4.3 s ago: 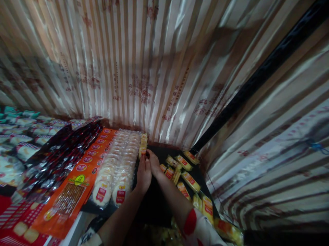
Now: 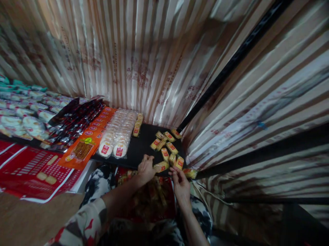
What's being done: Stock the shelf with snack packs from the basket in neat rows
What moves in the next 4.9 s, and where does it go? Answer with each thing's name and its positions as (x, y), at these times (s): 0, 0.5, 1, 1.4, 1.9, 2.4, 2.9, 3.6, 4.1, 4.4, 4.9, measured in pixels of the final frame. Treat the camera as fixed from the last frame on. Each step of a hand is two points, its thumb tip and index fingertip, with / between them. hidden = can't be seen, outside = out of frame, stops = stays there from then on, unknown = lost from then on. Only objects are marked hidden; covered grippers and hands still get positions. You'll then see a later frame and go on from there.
yellow snack pack with red label: (161, 167) (158, 168) (143, 144) (138, 134) (136, 133) (135, 134) (135, 134) (135, 134) (135, 134) hidden hidden
yellow snack pack with red label: (155, 143) (155, 143) (155, 143) (155, 143) (155, 143) (155, 143) (155, 144) (144, 153) (141, 141) (137, 138) (135, 136)
left hand: (161, 168)/(157, 161) (157, 171)/(157, 168) (143, 152)/(144, 145) (140, 145)/(139, 139) (138, 143)/(138, 138) (145, 148)/(147, 142) (154, 151)/(156, 147) (141, 160)/(142, 156) (137, 151)/(138, 144) (138, 149)/(138, 143) (137, 146)/(136, 140)
right hand: (174, 171)/(172, 167) (162, 172)/(160, 163) (145, 149)/(144, 147) (139, 137)/(138, 136) (138, 138)/(138, 134) (151, 151)/(150, 145) (157, 158)/(157, 148) (146, 157)/(145, 158) (141, 146)/(141, 143) (138, 144)/(138, 140) (137, 142)/(138, 137)

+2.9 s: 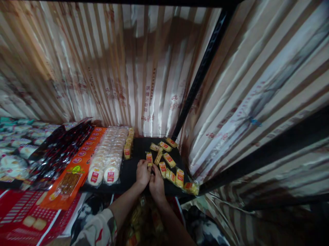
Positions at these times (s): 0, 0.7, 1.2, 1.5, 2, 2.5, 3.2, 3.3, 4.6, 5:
yellow snack pack with red label: (149, 160) (137, 173) (132, 160) (128, 156) (127, 155) (125, 157) (125, 157) (125, 157) hidden hidden
yellow snack pack with red label: (158, 157) (158, 157) (158, 157) (158, 157) (158, 157) (153, 156) (137, 185) (139, 187) (124, 162) (125, 163)
left hand: (149, 168)/(151, 163) (134, 183)/(136, 177) (128, 173)/(129, 164) (129, 170)/(129, 162) (128, 166)/(128, 159) (134, 171)/(135, 164) (132, 196)/(135, 186) (131, 197)/(135, 186) (125, 174)/(126, 167) (130, 185)/(132, 178)
right hand: (153, 176)/(151, 164) (140, 178)/(139, 179) (133, 166)/(132, 162) (131, 163)/(130, 158) (130, 161)/(130, 154) (144, 162)/(144, 157) (139, 186)/(141, 180) (137, 187)/(139, 181) (128, 165)/(129, 157) (144, 175)/(143, 168)

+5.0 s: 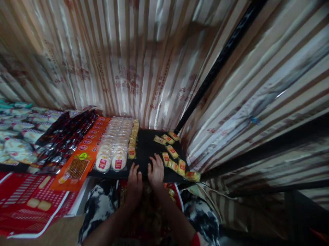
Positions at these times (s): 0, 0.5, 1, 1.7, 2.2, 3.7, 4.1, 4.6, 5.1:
yellow snack pack with red label: (173, 165) (173, 165) (165, 161) (135, 160) (132, 156) (133, 153) stops
left hand: (138, 172)/(139, 166) (153, 196)/(157, 187) (154, 190)/(154, 178) (132, 174)/(132, 162) (131, 173)/(132, 162) (140, 170)/(132, 156) stops
right hand: (150, 164)/(149, 158) (172, 175)/(177, 164) (165, 167)/(167, 157) (134, 163)/(135, 160) (134, 158)/(134, 154) (141, 130)/(137, 128) (141, 126)/(135, 125) (141, 124)/(137, 123) (141, 124)/(136, 122)

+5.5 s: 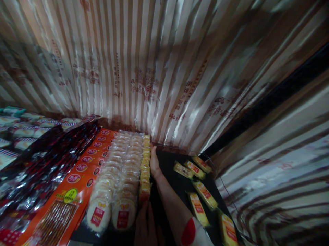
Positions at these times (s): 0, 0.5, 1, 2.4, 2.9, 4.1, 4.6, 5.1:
yellow snack pack with red label: (184, 170) (184, 170) (181, 172) (181, 207) (178, 180) (156, 144) (157, 148) (157, 148)
yellow snack pack with red label: (195, 169) (195, 169) (195, 169) (195, 169) (195, 169) (195, 169) (190, 166) (165, 162)
left hand: (154, 225)/(149, 205) (154, 225)/(150, 205) outside/(164, 230) (174, 205)/(165, 190) (173, 174)/(173, 158) (162, 151)/(159, 148) (180, 172)/(177, 167) unknown
right hand: (155, 146)/(148, 142) (158, 147)/(151, 143) (182, 177)/(178, 171) (194, 216)/(188, 193) (177, 182)/(173, 178) (160, 153)/(158, 150) (193, 170)/(192, 168) (172, 170)/(170, 166)

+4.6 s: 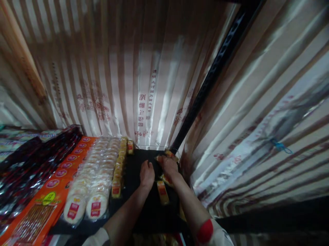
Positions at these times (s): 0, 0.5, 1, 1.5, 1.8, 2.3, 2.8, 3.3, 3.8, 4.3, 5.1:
yellow snack pack with red label: (160, 159) (139, 157) (132, 148) (130, 150) (130, 150) (130, 153) (130, 153) hidden hidden hidden hidden
yellow snack pack with red label: (171, 154) (171, 154) (171, 154) (171, 154) (171, 154) (159, 155) (137, 156) (130, 153) (129, 153) (129, 152) (128, 157)
right hand: (161, 161)/(161, 160) (143, 163)/(142, 160) (135, 153)/(136, 150) (133, 155)/(133, 153) (156, 152)/(155, 149) (160, 158)/(161, 157) (138, 160)/(140, 158) (133, 159)/(133, 159) (132, 155)/(133, 156) (131, 157)/(131, 155) (166, 186)/(164, 184)

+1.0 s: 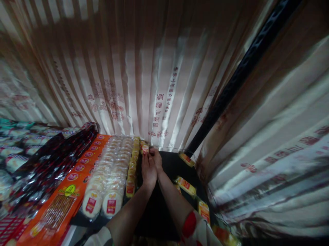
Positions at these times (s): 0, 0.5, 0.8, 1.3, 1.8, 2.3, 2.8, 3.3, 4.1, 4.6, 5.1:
yellow snack pack with red label: (187, 160) (187, 160) (187, 160) (172, 158) (150, 158) (143, 154) (142, 153) (142, 153) (142, 157) (142, 157) hidden
yellow snack pack with red label: (178, 190) (178, 190) (178, 190) (178, 190) (178, 190) (178, 190) (178, 190) (178, 190) (176, 197) (157, 183) (144, 161)
left hand: (150, 159)/(149, 153) (146, 157)/(146, 154) (148, 159)/(146, 155) (155, 168)/(156, 166) unknown
right hand: (147, 154)/(148, 151) (146, 155)/(145, 154) (169, 155)/(169, 151) (174, 160)/(175, 160) (151, 161)/(153, 160) (145, 160)/(146, 160) (144, 156)/(146, 156) (144, 158)/(144, 156) (183, 192)/(180, 190) (160, 188)/(159, 184) (147, 167)/(148, 164)

